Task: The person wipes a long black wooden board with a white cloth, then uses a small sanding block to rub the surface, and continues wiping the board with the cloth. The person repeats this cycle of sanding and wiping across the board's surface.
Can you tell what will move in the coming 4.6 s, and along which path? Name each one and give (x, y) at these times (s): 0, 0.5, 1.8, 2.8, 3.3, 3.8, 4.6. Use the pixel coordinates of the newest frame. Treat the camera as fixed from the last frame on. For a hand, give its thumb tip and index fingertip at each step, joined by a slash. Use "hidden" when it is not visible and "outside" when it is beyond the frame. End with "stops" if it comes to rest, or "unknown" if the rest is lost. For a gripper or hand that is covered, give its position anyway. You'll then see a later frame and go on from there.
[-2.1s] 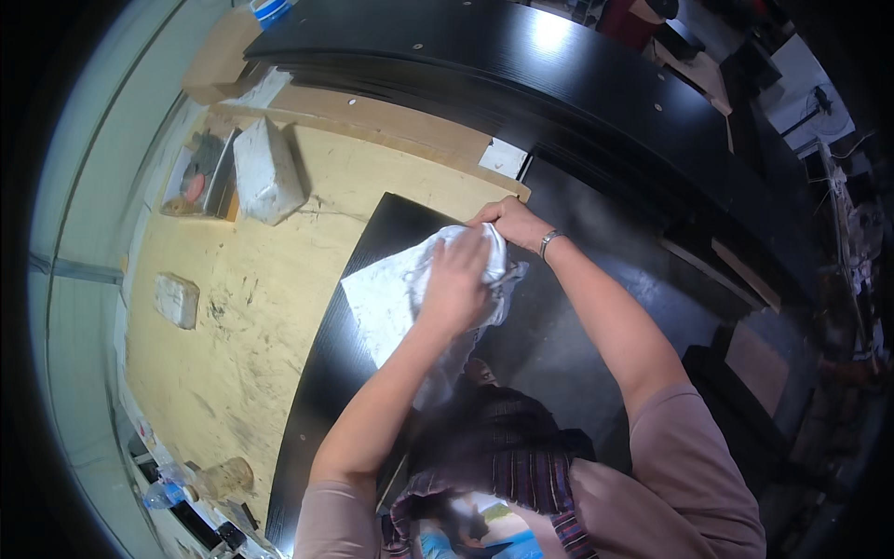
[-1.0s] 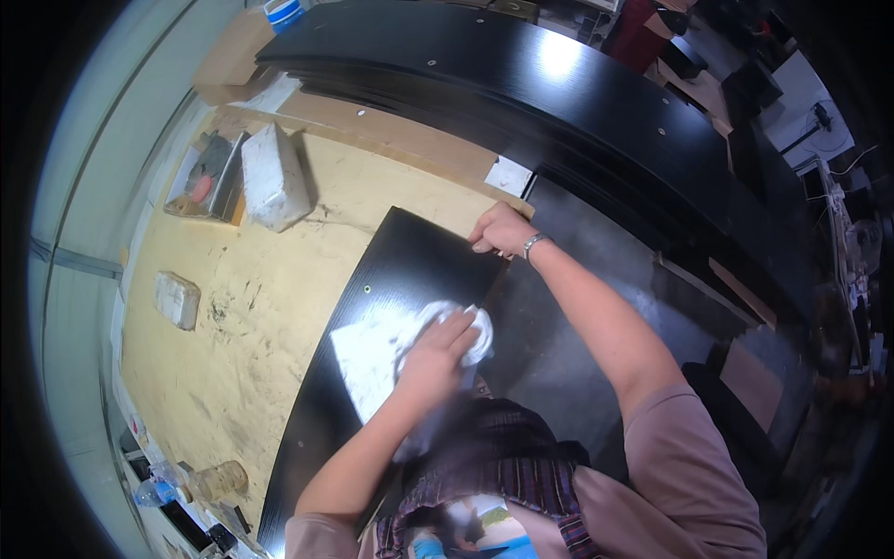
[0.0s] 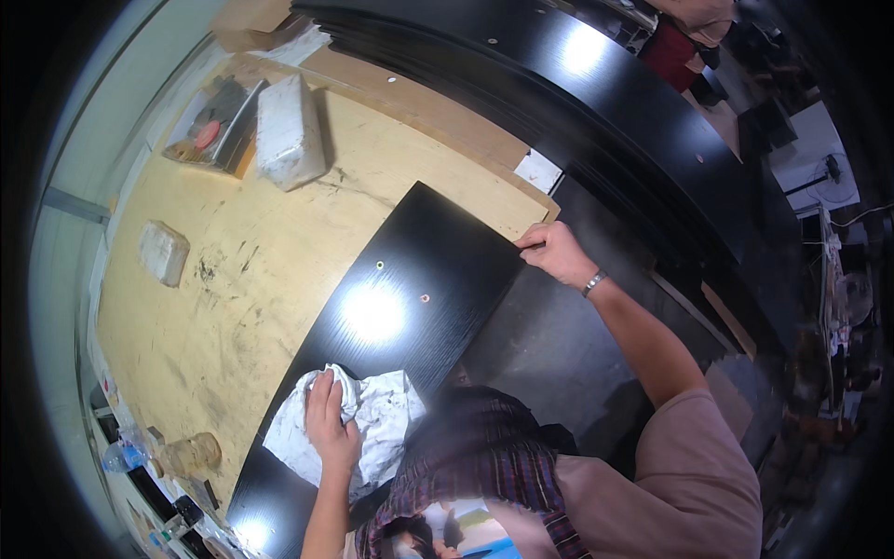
white cloth: (356, 426) (398, 294) (320, 446) (329, 452) outside (289, 517) outside
left hand: (340, 416)/(338, 384) (478, 264)/(455, 219) (379, 442)/(368, 416) (387, 444)/(380, 418) (282, 553)/(274, 548) (276, 466)/(250, 459) outside
right hand: (522, 251)/(515, 244) (492, 228)/(502, 234) (471, 220)/(492, 195) (470, 220)/(490, 196) (456, 227)/(464, 199) (279, 407)/(273, 395) (284, 392)/(283, 385)

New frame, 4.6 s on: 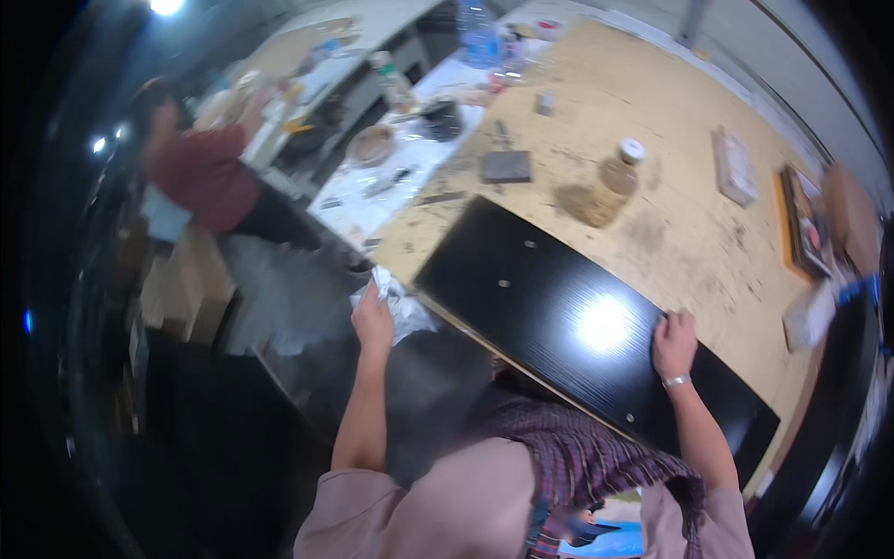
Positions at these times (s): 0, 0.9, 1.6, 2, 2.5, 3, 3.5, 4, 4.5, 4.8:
white cloth: (400, 307) (484, 279) (459, 316) (440, 304) (465, 306) (454, 319) (472, 310) (403, 360) (387, 342) (389, 331)
small grey sanding block: (380, 186) (380, 186) (380, 186) (380, 186) (380, 186) (396, 184) (420, 183) (488, 238) (452, 238) (430, 275)
left hand: (397, 288)/(402, 275) (581, 289)/(578, 253) (440, 295)/(436, 287) (436, 280)/(433, 275) (510, 300)/(507, 277) (521, 311)/(514, 296) (512, 301)/(509, 277) (390, 346)/(396, 346) (373, 323)/(380, 323) (379, 313)/(386, 313)
right hand: (664, 323)/(668, 321) (667, 326)/(670, 325) (666, 324)/(670, 325) (653, 310)/(657, 299) (457, 204)/(455, 196) (398, 186)/(397, 184) (449, 177)/(437, 172) (497, 253)/(495, 234) (470, 248)/(464, 235) (454, 277)/(446, 263)

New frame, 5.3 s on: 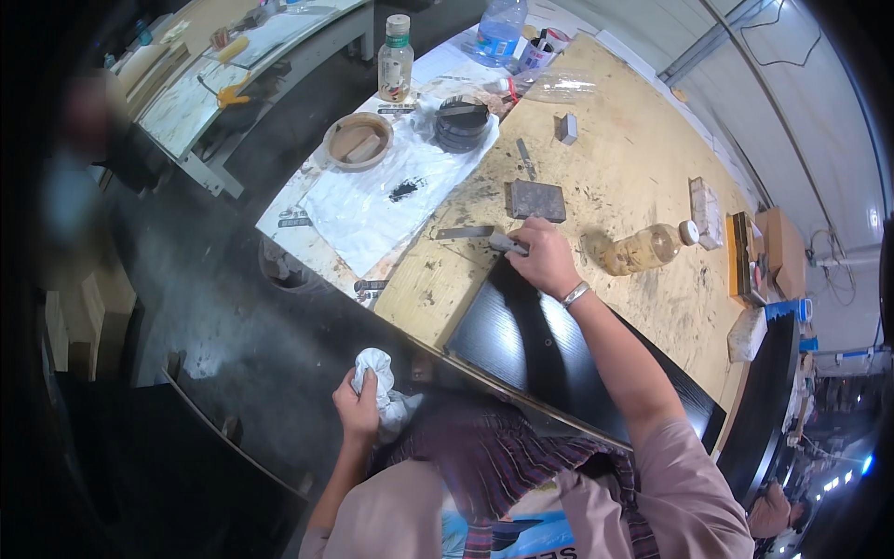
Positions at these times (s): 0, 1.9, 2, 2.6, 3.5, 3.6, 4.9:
white cloth: (384, 391) (387, 384) (386, 385) (395, 366) (591, 367) stops
small grey sanding block: (506, 245) (509, 236) (512, 239) (558, 275) (698, 386) (712, 399) (681, 485)
left hand: (369, 370)/(372, 368) (359, 393)/(366, 366) (358, 395)/(365, 368) (373, 367)/(384, 345) (605, 373)/(628, 354) (606, 378)/(629, 360) (597, 372)/(616, 353)
right hand: (517, 246)/(518, 234) (503, 241)/(515, 242) (509, 247)/(522, 248) (560, 283)/(568, 287) (697, 388)/(698, 391) (710, 401)/(711, 404) (684, 488)/(687, 482)

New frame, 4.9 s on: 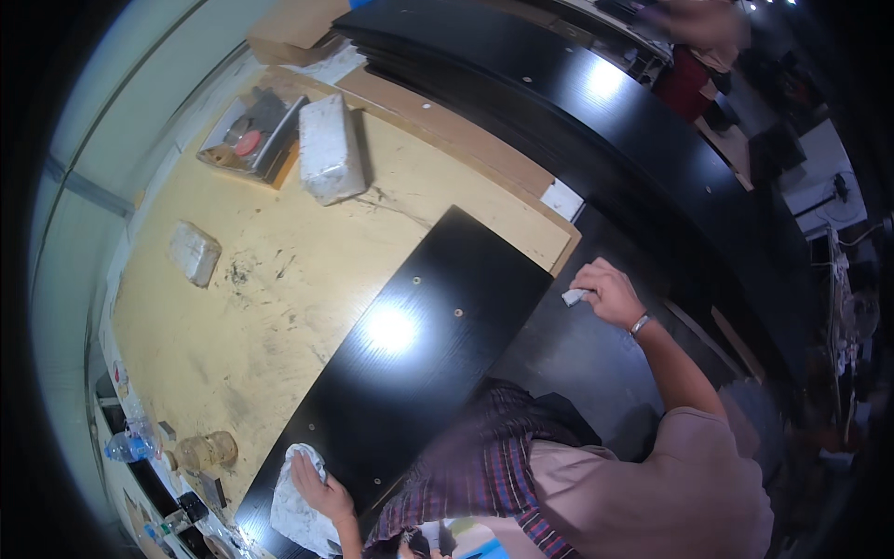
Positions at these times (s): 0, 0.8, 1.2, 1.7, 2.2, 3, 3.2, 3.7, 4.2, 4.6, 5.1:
white cloth: (300, 503) (300, 502) (300, 502) (292, 542) outside (276, 536) (279, 537) (280, 540) (281, 539) (263, 542) (267, 543)
small grey sanding block: (576, 295) (562, 271) (466, 405) (465, 389) (315, 554) (343, 525) (318, 549) outside (306, 558) (333, 536) (243, 533)
left hand: (321, 473)/(304, 452) (317, 469)/(299, 447) (320, 468)/(302, 447) (292, 534)/(281, 522) outside (244, 490)/(239, 485) (245, 489)/(239, 485) (246, 490)/(240, 486) (246, 491)/(241, 488) (278, 519)/(252, 500) (253, 545)/(233, 539)
right hand: (583, 292)/(576, 284) (557, 281)/(562, 266) (470, 409)/(466, 396) (463, 399)/(467, 390) outside/(319, 557) (341, 531)/(344, 529) (321, 555)/(320, 554) outside outside (333, 542)/(329, 532) (294, 546)/(281, 529)

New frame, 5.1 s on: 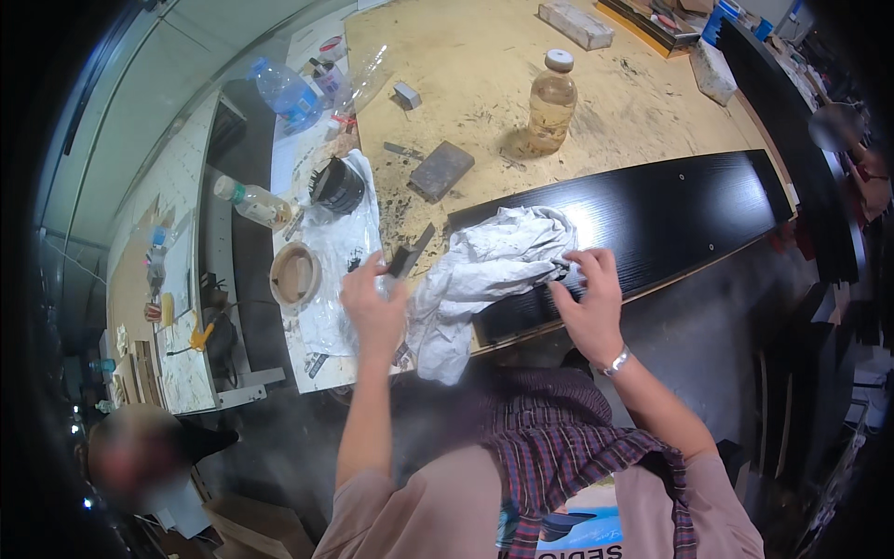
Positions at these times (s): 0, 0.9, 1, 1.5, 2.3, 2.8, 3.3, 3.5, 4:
white cloth: (482, 273) (530, 301) (566, 290) (565, 293) (780, 209) (711, 161) (689, 150) (694, 157) (607, 171)
long black wooden board: (629, 231) (629, 231) (629, 231) (629, 231) (629, 231) (629, 231) (629, 238) (644, 241) (624, 256)
small grey sanding block: (398, 261) (356, 271) (356, 271) (356, 271) hidden hidden hidden hidden hidden
left hand: (405, 284)/(386, 254) (492, 231)/(492, 210) (522, 230)/(522, 208) (518, 241)/(523, 221) (478, 256)/(481, 229) (725, 210)/(720, 175) (698, 191)/(697, 163) (705, 200)/(704, 172) (625, 209)/(616, 180)
right hand: (550, 286)/(567, 248) (521, 348)/(502, 316) (578, 328)/(568, 301) (565, 331)/(552, 305) (784, 236)/(784, 217) (753, 227)/(755, 200) (720, 257)/(714, 235) (723, 261)/(716, 241) (723, 269)/(718, 232)

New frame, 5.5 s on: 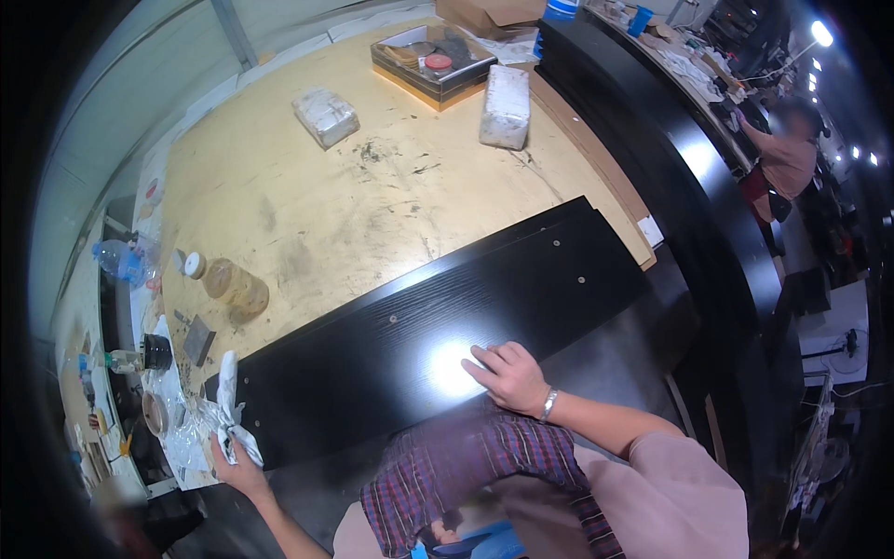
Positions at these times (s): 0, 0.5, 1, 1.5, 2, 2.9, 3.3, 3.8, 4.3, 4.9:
white cloth: (223, 416) (172, 461) (261, 432) (547, 271) (585, 267) (347, 478) (371, 370) (235, 474) (358, 372) (367, 370)
long black wooden board: (433, 349) (384, 298) (354, 271) (390, 188) (432, 200) (384, 333) (388, 327) (403, 338) (395, 348) (395, 348)
left hand: (226, 439)/(209, 431) (186, 501)/(172, 501) (275, 417)/(254, 415) (557, 310)/(570, 291) (600, 284)/(612, 277) (334, 480)/(317, 467) (425, 376)/(407, 344) (231, 458)/(211, 454) (394, 372)/(361, 337) (213, 401)/(207, 396)
right hand: (486, 375)/(467, 359) (451, 269)/(459, 248) (477, 204)/(479, 180) (506, 125)/(496, 68) (608, 150)/(616, 100) (461, 259)/(461, 250) (457, 271)/(462, 266) (447, 258)/(447, 254) (391, 352)/(363, 326) (408, 356)/(377, 347)

